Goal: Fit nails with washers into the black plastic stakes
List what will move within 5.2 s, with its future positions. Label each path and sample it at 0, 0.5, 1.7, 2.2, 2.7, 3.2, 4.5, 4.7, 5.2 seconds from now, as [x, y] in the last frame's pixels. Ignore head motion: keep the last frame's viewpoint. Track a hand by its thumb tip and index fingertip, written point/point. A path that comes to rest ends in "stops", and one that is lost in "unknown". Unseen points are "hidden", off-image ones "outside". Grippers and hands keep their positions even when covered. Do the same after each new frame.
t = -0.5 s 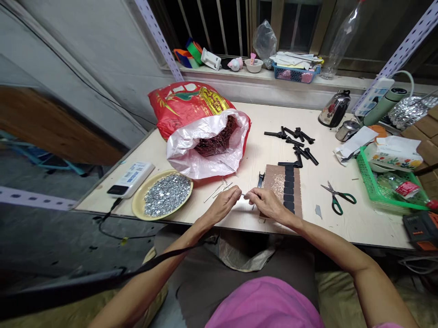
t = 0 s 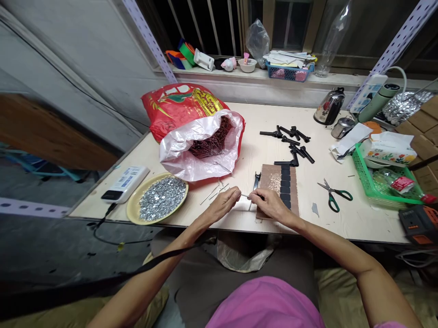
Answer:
thin metal nail with washer: [245, 196] [270, 187] [289, 175] [286, 198] hidden hidden hidden hidden hidden
thin metal nail: [250, 206] [250, 206] [250, 206] [250, 206] [250, 206] [250, 202] [202, 187] [206, 186] [219, 190]
small silver washer: hidden hidden hidden hidden hidden hidden [194, 187] [197, 188] [210, 188]
left hand: [242, 190]/[235, 202] [240, 185]/[249, 194] [273, 204]/[273, 183] [273, 202]/[273, 183] [240, 184]/[238, 171] [169, 188]/[174, 188] [193, 187]/[197, 184] [195, 188]/[200, 185] [210, 189]/[212, 187]
right hand: [250, 195]/[249, 203] [277, 186]/[275, 189] [293, 181]/[291, 187] [290, 196]/[290, 201] [268, 244]/[269, 256] [254, 198]/[252, 202] [208, 193]/[199, 187] [212, 193]/[203, 187] [223, 193]/[222, 194]

